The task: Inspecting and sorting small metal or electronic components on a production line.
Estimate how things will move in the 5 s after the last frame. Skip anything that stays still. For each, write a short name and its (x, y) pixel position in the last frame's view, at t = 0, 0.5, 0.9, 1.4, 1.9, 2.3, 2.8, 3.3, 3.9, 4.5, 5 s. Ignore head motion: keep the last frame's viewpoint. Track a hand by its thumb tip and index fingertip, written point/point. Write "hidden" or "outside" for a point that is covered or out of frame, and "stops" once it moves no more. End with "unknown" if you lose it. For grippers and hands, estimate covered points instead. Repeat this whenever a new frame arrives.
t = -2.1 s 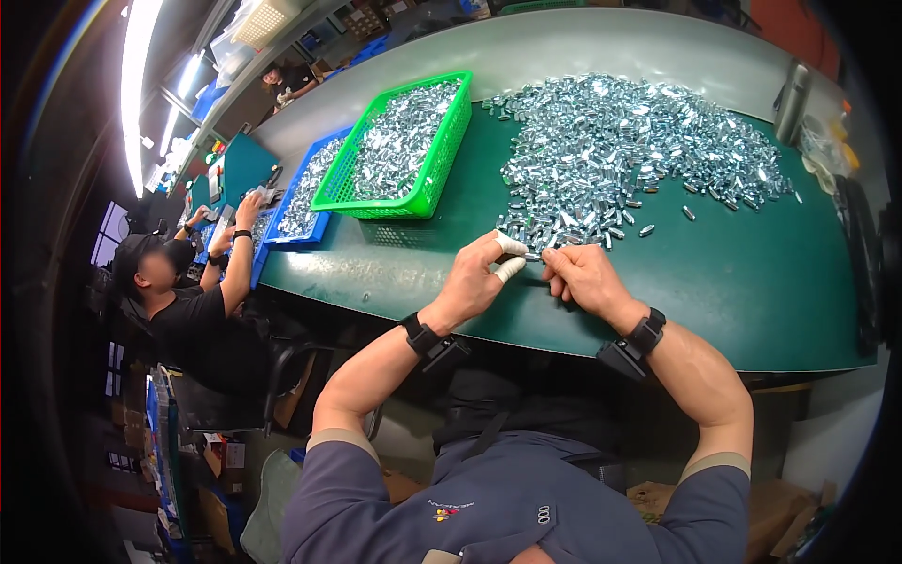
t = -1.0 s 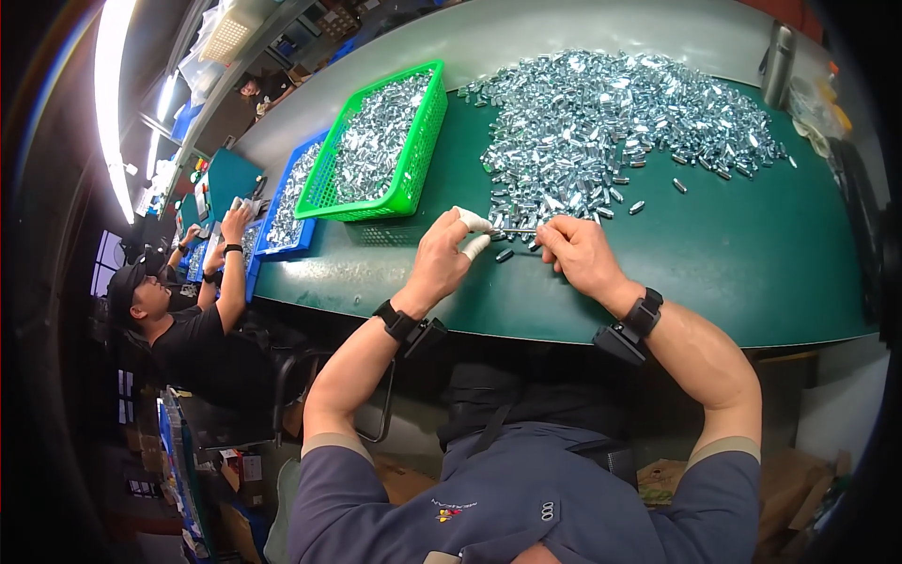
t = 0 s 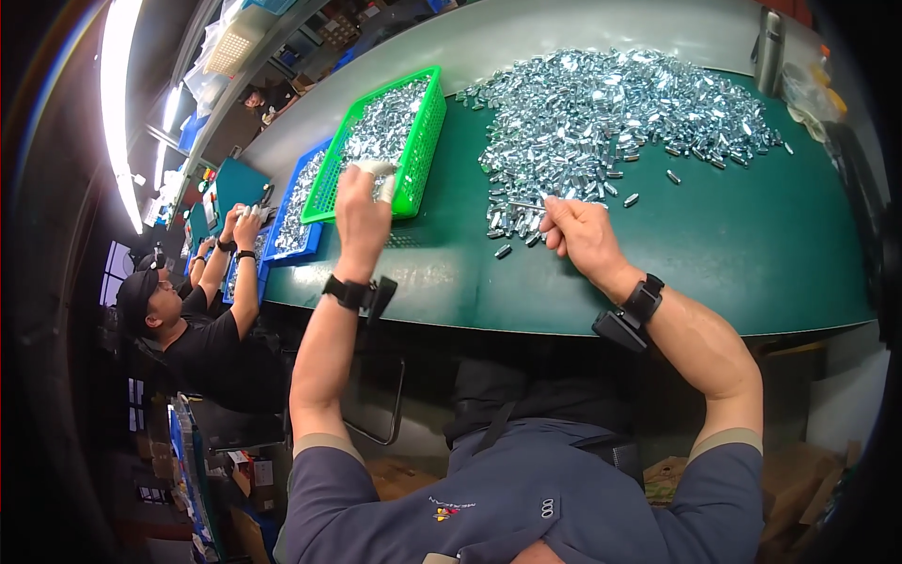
thin metal rod: (530, 207) (513, 235) (515, 234) (515, 230) (523, 218) (513, 242) (518, 249) (526, 217) (519, 232) (519, 237) (521, 221)
small silver metal part: (502, 252) (491, 237) (492, 235) (488, 231) hidden hidden hidden hidden hidden hidden hidden
small silver metal part: hidden hidden hidden hidden (493, 235) (493, 248) (506, 251) hidden hidden hidden hidden
small silver metal part: hidden hidden hidden hidden hidden hidden hidden hidden (484, 231) (510, 237) hidden
left hand: (408, 187)/(405, 178) (496, 243)/(497, 235) (490, 236)/(489, 229) (478, 228)/(474, 219) (489, 240)/(483, 229) (490, 258)/(481, 251) (505, 260)/(498, 251) (421, 201)/(417, 186) (479, 239)/(478, 225) (503, 246)/(501, 236) (402, 182)/(398, 170)
right hand: (546, 202)/(543, 233) (531, 225)/(536, 249) (531, 225)/(535, 250) (532, 218)/(535, 252) (540, 209)/(540, 242) (527, 235)/(535, 258) (526, 238)/(532, 263) (540, 208)/(539, 239) (535, 218)/(537, 247) (529, 230)/(535, 256) (537, 211)/(537, 242)

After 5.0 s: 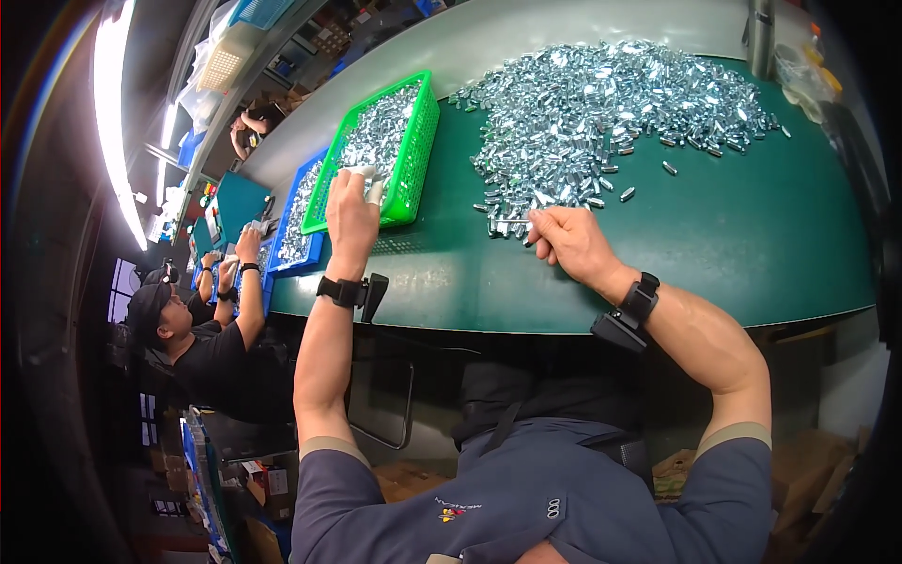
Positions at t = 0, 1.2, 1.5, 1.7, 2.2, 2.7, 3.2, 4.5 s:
thin metal rod: (516, 221) (516, 229) (514, 242) (512, 243) (518, 222) (512, 243) (513, 241) (522, 243)
small silver metal part: hidden hidden hidden hidden hidden (475, 216) (495, 241) (517, 245)
left hand: (396, 189)/(391, 177) (494, 230)/(491, 223) (500, 239)/(497, 231) (494, 242)/(489, 234) (457, 180)/(461, 157) (473, 223)/(474, 206) (491, 249)/(493, 231) (514, 256)/(515, 240)
right hand: (532, 211)/(533, 242) (528, 221)/(533, 250) (522, 230)/(530, 263) (521, 226)/(528, 259) (534, 211)/(537, 245) (527, 232)/(536, 261) (530, 230)/(534, 254) (524, 229)/(537, 267)

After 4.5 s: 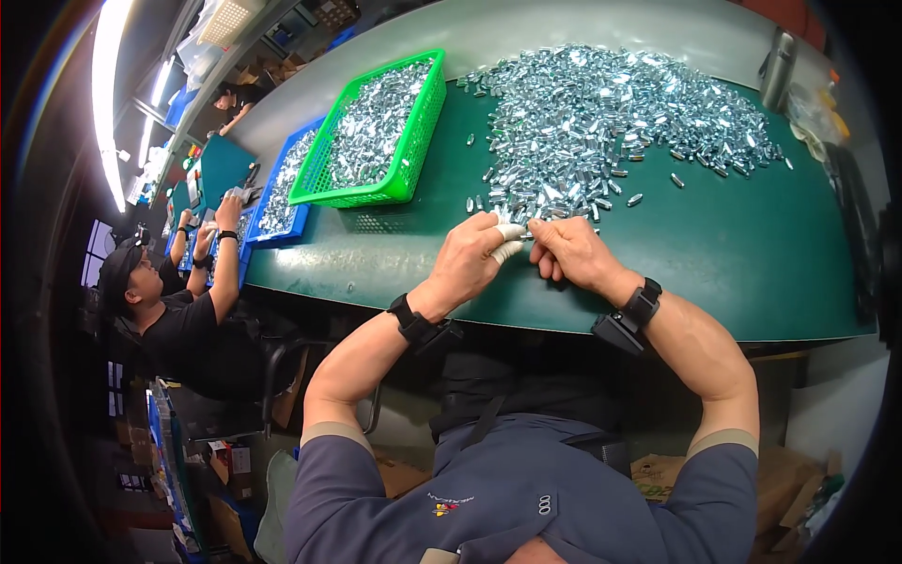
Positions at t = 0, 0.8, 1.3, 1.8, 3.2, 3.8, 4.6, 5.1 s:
thin metal rod: (527, 234) (520, 221) (521, 221) (525, 233) (511, 232) (526, 213) (519, 228) (524, 236)
small silver metal part: (469, 140) (477, 142) (487, 218) (512, 231) hidden hidden hidden hidden
small silver metal part: hidden hidden hidden hidden (487, 233) (454, 196) hidden hidden
small silver metal part: hidden hidden hidden hidden (473, 204) (473, 204) (496, 226) (517, 235)
left hand: (517, 246)/(520, 231) (458, 153)/(469, 141) (481, 219)/(482, 207) (508, 239)/(513, 227) (483, 241)/(481, 229) (444, 203)/(443, 191) (491, 232)/(492, 220) (511, 244)/(513, 232)
right hand: (532, 220)/(538, 261) (540, 209)/(538, 246) (539, 215)/(539, 244) (534, 222)/(539, 253) (529, 227)/(532, 251) (539, 210)/(539, 244) (536, 220)/(536, 241) (530, 224)/(535, 255)

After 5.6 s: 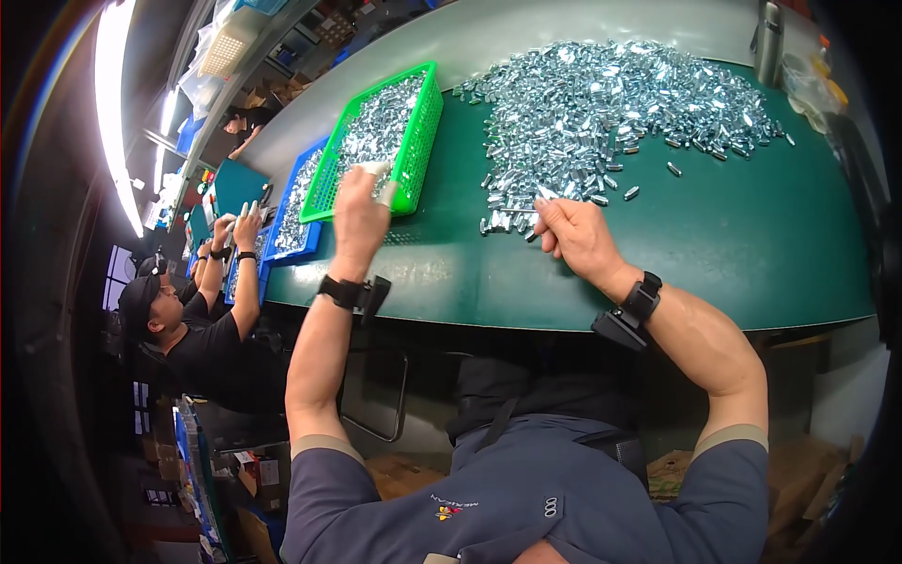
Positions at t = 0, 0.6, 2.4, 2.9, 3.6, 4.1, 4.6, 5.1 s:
thin metal rod: (523, 211) (511, 232) (520, 237) (521, 217) (514, 231) (520, 235) (523, 212) (513, 237)
small silver metal part: (483, 226) (488, 235) (514, 238) hidden hidden hidden hidden hidden
small silver metal part: hidden hidden hidden (487, 238) (494, 229) (515, 234) hidden hidden
left hand: (409, 190)/(404, 177) (481, 245)/(481, 234) (507, 248)/(509, 236) (426, 203)/(424, 182) (488, 229)/(487, 220) (510, 239)/(504, 230) (402, 191)/(395, 176) (491, 250)/(489, 240)
right hand: (540, 199)/(541, 234) (529, 225)/(534, 249) (523, 230)/(532, 258) (534, 207)/(537, 238) (529, 220)/(534, 246) (524, 223)/(533, 259) (542, 200)/(541, 235) (527, 222)/(535, 251)

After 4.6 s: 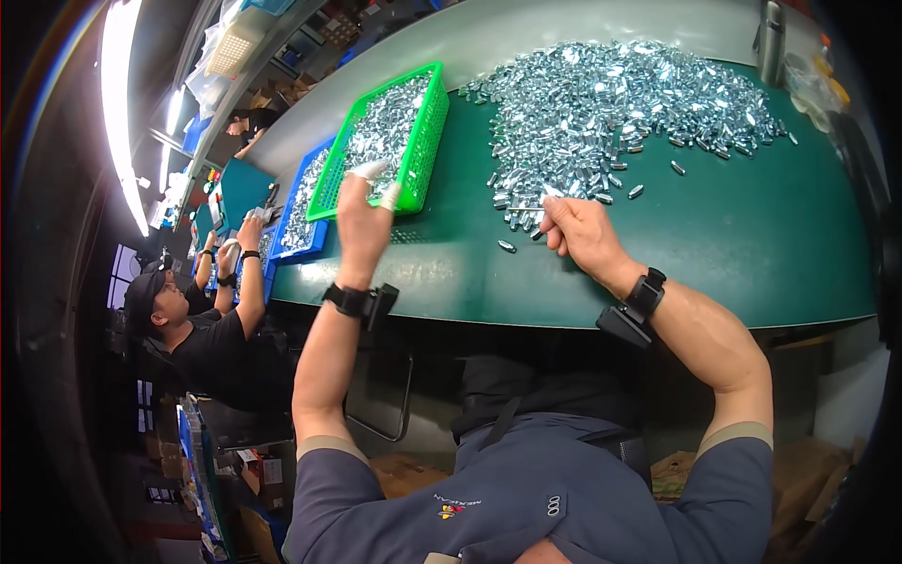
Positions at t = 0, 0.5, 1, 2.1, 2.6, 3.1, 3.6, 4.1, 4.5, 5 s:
thin metal rod: (528, 210) (518, 235) (526, 240) (533, 214) (524, 231) (531, 246) (528, 266) (531, 246) (530, 229) (523, 239)
small silver metal part: hidden hidden hidden (494, 204) (505, 237) (515, 247) (522, 265) (471, 232) hidden hidden
left hand: (408, 190)/(401, 174) (497, 249)/(495, 238) (515, 252)/(511, 241) (486, 211)/(486, 195) (499, 242)/(496, 232) (510, 253)/(509, 242) (520, 271)/(520, 261) (465, 241)/(462, 226) (474, 212)/(473, 194) (498, 247)/(497, 237)
right hand: (547, 198)/(546, 233) (532, 221)/(540, 250) (532, 220)/(542, 255) (547, 201)/(549, 237) (542, 229)/(543, 245) (545, 243)/(551, 261) (533, 268)/(541, 272) (548, 248)/(552, 255) (548, 228)/(551, 239) (539, 236)/(545, 244)

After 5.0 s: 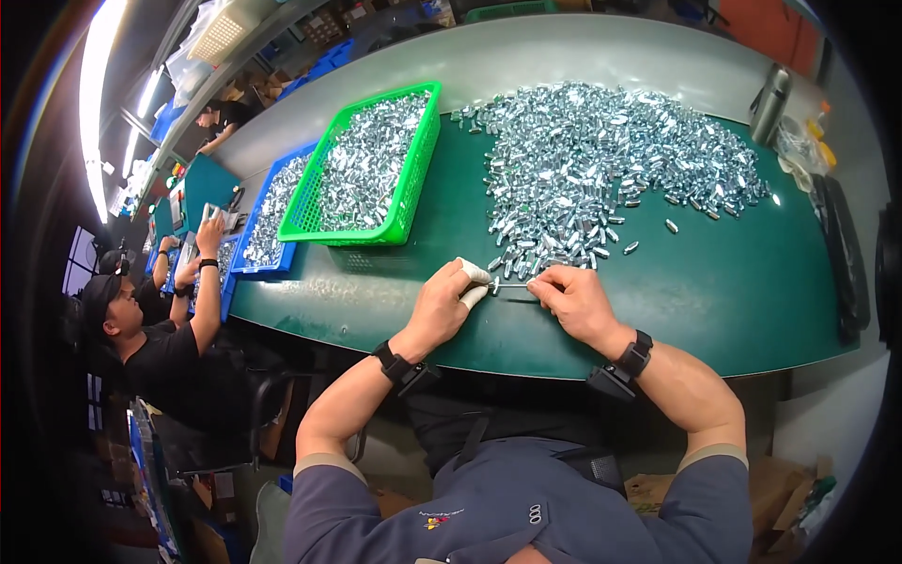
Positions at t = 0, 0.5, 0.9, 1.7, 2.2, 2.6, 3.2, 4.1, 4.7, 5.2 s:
thin metal rod: (514, 285) (517, 298) (519, 292) (523, 276) (518, 278) (520, 290) (517, 279) (518, 290) (532, 253) (517, 273)
small silver metal part: hidden hidden hidden (494, 283) (493, 278) (512, 290) hidden hidden hidden hidden
left hand: (486, 290)/(487, 280) (498, 304)/(499, 294) (493, 299)/(497, 287) (484, 273)/(483, 262) (486, 285)/(487, 275) (506, 297)/(507, 286) (485, 285)/(487, 268) (500, 292)/(497, 280) (441, 240)/(434, 215) (486, 280)/(483, 268)
right hand: (532, 283)/(535, 291) (533, 292)/(536, 302) (533, 288)/(538, 307) (540, 276)/(542, 286) (539, 275)/(540, 286) (529, 283)/(536, 307) (536, 275)/(539, 287) (527, 282)/(531, 306) (554, 247)/(548, 276) (537, 267)/(539, 290)

